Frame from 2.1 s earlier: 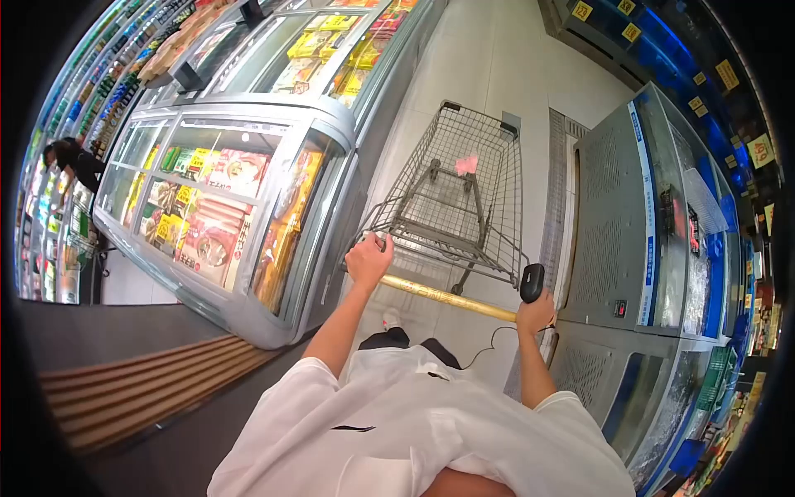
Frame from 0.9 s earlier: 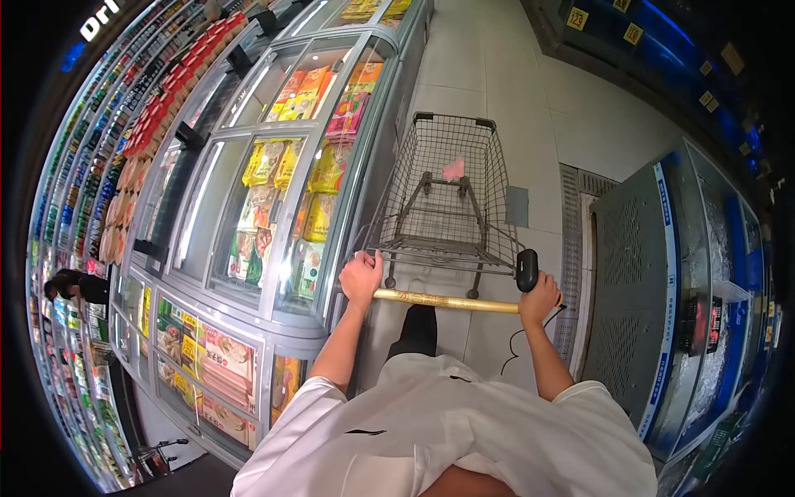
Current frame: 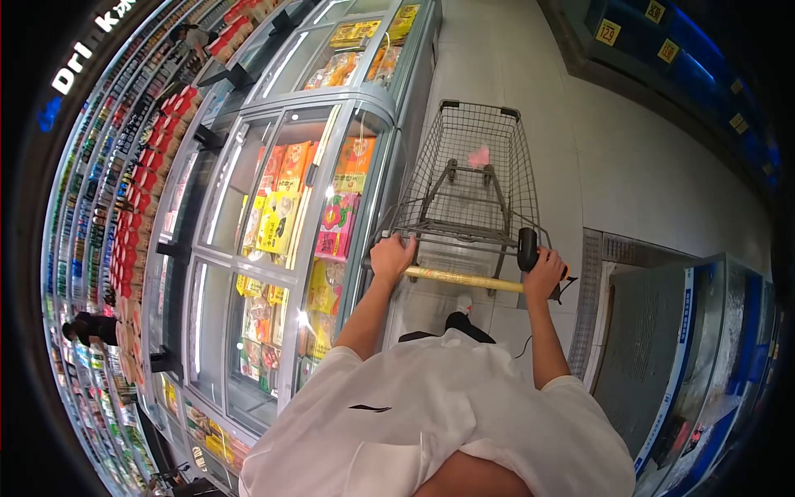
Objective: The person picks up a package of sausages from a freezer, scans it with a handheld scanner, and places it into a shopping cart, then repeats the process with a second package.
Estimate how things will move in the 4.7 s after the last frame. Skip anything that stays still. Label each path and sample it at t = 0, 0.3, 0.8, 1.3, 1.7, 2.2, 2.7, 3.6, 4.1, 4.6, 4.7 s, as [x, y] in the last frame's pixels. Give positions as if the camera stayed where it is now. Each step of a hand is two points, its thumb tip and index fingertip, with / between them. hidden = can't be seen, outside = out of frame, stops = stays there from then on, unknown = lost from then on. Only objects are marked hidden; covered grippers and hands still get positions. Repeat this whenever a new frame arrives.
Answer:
wire shopping cart: [470, 189] [469, 143] [468, 88] [466, 55] [461, 39] [458, 25] [459, 12] stops
black handheld barcode scanner: [527, 248] [525, 171] [518, 83] [500, 40] [491, 20] [482, 2] outside outside outside stops
sliding glass freezer lid: [348, 35] [348, 35] [348, 35] [348, 35] [348, 35] [348, 35] [348, 35] outside outside [352, 5] [342, 7]
left hand: [414, 237]/[401, 249] [421, 156]/[413, 168] [437, 72]/[429, 80] [434, 30]/[430, 36] [434, 14]/[429, 21] outside/[436, 5] outside outside outside outside outside
right hand: [537, 265]/[542, 249] [537, 185]/[538, 168] [528, 93]/[527, 81] [510, 46]/[508, 38] [501, 24]/[498, 18] [488, 5]/[487, 0] outside outside outside stops

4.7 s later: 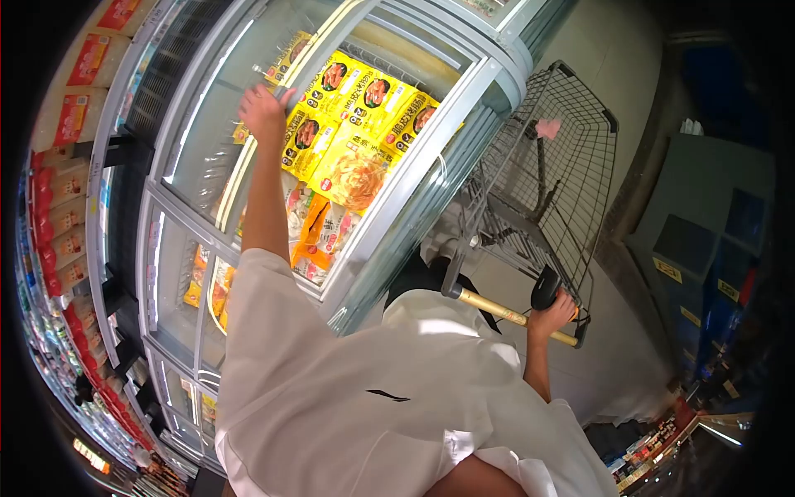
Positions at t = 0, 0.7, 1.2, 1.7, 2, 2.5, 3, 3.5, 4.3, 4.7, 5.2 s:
wire shopping cart: [534, 189] [539, 192] [536, 190] [539, 195] [540, 190] [540, 190] [540, 190] [554, 207] [567, 190] [571, 189] [597, 228]
black handheld barcode scanner: [544, 288] [547, 289] [549, 290] [565, 296] [614, 334] [625, 368] [622, 365] [607, 329] [588, 306] stops
yellow sausage package: [371, 99] [372, 99] [372, 102] [385, 89] [523, 168] [609, 284] [610, 300] [552, 206] [522, 183] stops
left hand: [294, 90]/[264, 91] [401, 122]/[389, 109] [403, 130]/[394, 126] [407, 88]/[375, 77] [586, 202]/[568, 180] [648, 319]/[642, 300] [646, 332]/[644, 313] [583, 217]/[568, 212] [526, 175]/[530, 169] [533, 174]/[539, 172] [551, 229]/[548, 226]
right hand: [549, 297]/[560, 288] [547, 296]/[561, 289] [548, 295]/[561, 287] [565, 309]/[577, 300] [606, 347]/[617, 339] [613, 379]/[618, 371] [612, 376]/[616, 371] [597, 342]/[608, 339] [589, 309]/[597, 308] [586, 311]/[595, 311] [589, 318]/[598, 311]

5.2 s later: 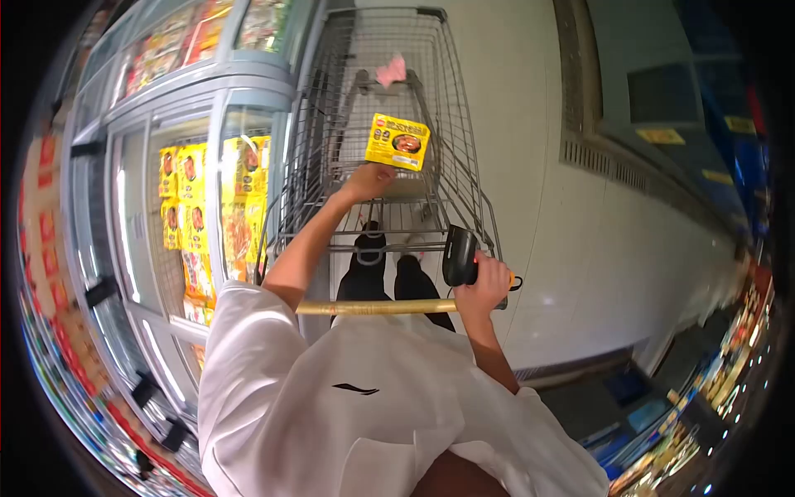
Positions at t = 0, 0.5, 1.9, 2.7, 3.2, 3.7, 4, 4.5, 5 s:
wire shopping cart: [385, 149] [354, 239] [320, 153] [291, 167] [314, 220] [412, 232] [412, 232] [412, 232] [425, 196]
black handheld barcode scanner: [460, 256] [493, 276] [391, 266] [369, 269] [420, 300] [520, 359] [514, 360] [512, 348] [531, 268]
yellow sausage package: hidden [181, 269] [213, 168] [192, 184] [150, 320] [381, 299] [427, 289] [426, 285] [350, 236]
left hand: [389, 179]/[389, 177] [342, 314]/[337, 309] [214, 179]/[219, 191] [194, 188]/[195, 193] [146, 329]/[141, 317] [330, 292]/[324, 263] [379, 273]/[374, 249] [377, 270]/[371, 243] [312, 210]/[305, 199]
right hand: [469, 270]/[476, 253] [496, 298]/[510, 287] [387, 269]/[396, 260] [370, 275]/[371, 270] [417, 309]/[432, 302] [499, 380]/[502, 367] [488, 382]/[493, 369] [488, 374]/[492, 359] [522, 287]/[540, 278]

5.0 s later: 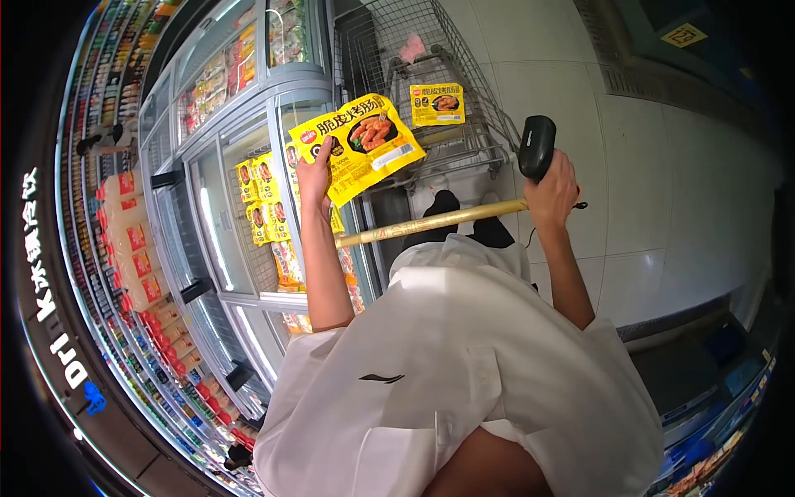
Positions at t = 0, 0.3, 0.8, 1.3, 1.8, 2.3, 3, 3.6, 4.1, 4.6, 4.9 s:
wire shopping cart: [420, 112] [407, 93] [408, 76] [411, 89] [411, 94] [404, 103] [390, 119] [380, 117] [386, 116] [392, 108] [400, 111]
black handheld barcode scanner: [537, 148] [536, 154] [544, 163] [551, 171] [551, 170] [533, 152] [452, 180] [360, 217] stops
yellow sausage package: [358, 147] [378, 101] [429, 96] [431, 103] stops
yellow sausage package: [278, 219] [278, 219] [278, 219] [278, 219] [278, 219] [278, 219] [278, 219] [278, 219] [285, 217] [268, 224] [255, 240]
left hand: [331, 139]/[330, 137] [370, 99]/[367, 96] [424, 94]/[423, 96] [422, 103]/[410, 105] [424, 115]/[411, 120] [415, 121]/[413, 130] [321, 240]/[330, 242] [282, 239]/[288, 242] [296, 223]/[300, 231] [276, 227]/[279, 224] [266, 243]/[270, 238]
right hand: [537, 171]/[548, 154] [532, 164]/[545, 155] [533, 170]/[553, 154] [538, 179]/[557, 163] [538, 180]/[556, 163] [523, 165]/[533, 154] [465, 204]/[464, 187] [368, 234]/[362, 223] [364, 234]/[357, 214] [360, 235]/[354, 219] [363, 236]/[363, 219]

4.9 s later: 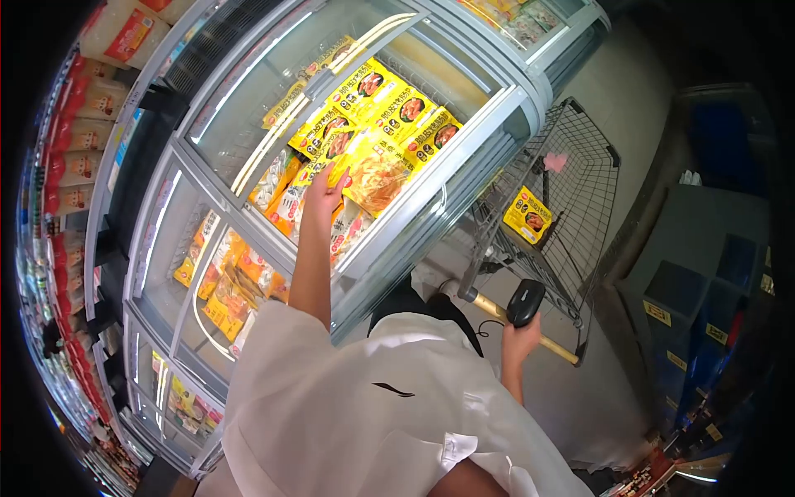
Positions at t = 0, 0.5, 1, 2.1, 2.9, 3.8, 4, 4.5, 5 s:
wire shopping cart: [543, 217] [551, 220] [551, 220] [549, 227] [545, 218] [552, 229] [551, 232] [547, 219] [547, 215]
black handheld barcode scanner: [524, 303] [571, 349] [595, 396] [600, 358] [592, 354] [592, 355] [566, 347] [545, 321] [538, 321]
yellow sausage package: [330, 152] [520, 261] [606, 329] [570, 252] [531, 213] stops
left hand: [327, 164]/[332, 161] [505, 293]/[505, 270] [587, 342]/[589, 325] [559, 252]/[553, 246] [514, 220]/[509, 199] [506, 315]/[501, 312] [445, 300]/[440, 299] [359, 159]/[361, 165] [351, 100]/[347, 110]
right hand: [514, 320]/[530, 310] [557, 360]/[569, 350] [584, 405]/[583, 400] [588, 363]/[598, 364] [586, 352]/[595, 355] [582, 369]/[592, 361] [558, 363]/[568, 355] [526, 322]/[539, 323] [522, 315]/[529, 319]

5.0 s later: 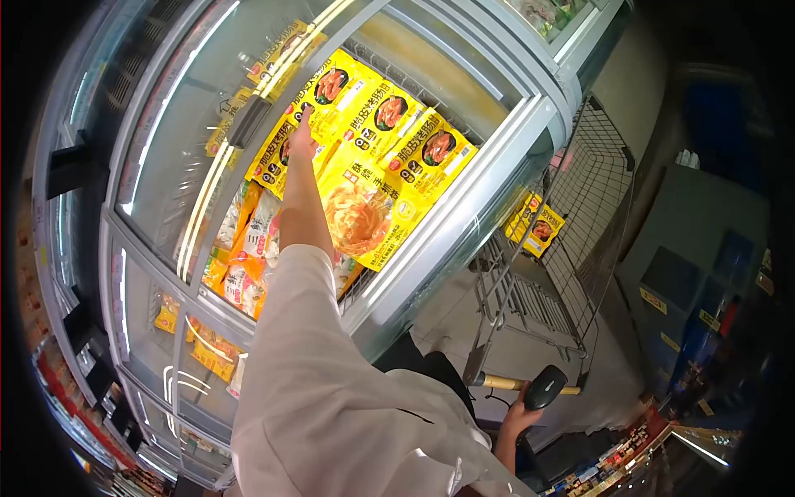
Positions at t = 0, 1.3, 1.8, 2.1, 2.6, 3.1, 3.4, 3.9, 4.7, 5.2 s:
black handheld barcode scanner: [544, 388] [563, 400] [599, 438] [600, 431] [601, 413] [596, 389] [587, 385] stops
sliding glass freezer lid: [205, 106] [205, 106] [205, 106] [205, 106] [205, 106] [205, 106] [205, 106] [205, 106] [205, 106] [187, 121]
yellow sausage package: [327, 94] [520, 394] [612, 398] [612, 393] [605, 366] [556, 229] [542, 224] stops
left hand: [308, 110]/[306, 119] [485, 408]/[477, 378] [591, 414]/[599, 395] [594, 408]/[602, 392] [593, 382]/[594, 365] [555, 233]/[552, 226] [540, 223]/[536, 218] [517, 227]/[513, 217] [487, 391]/[473, 396] [270, 204]/[232, 187]
right hand: [529, 383]/[535, 384] [549, 412]/[560, 398] [587, 446]/[610, 432] [590, 441]/[608, 423] [592, 422]/[610, 404] [589, 392]/[590, 391] [580, 387]/[582, 387] [577, 393]/[577, 394] [568, 390]/[576, 383] [564, 384]/[569, 386]

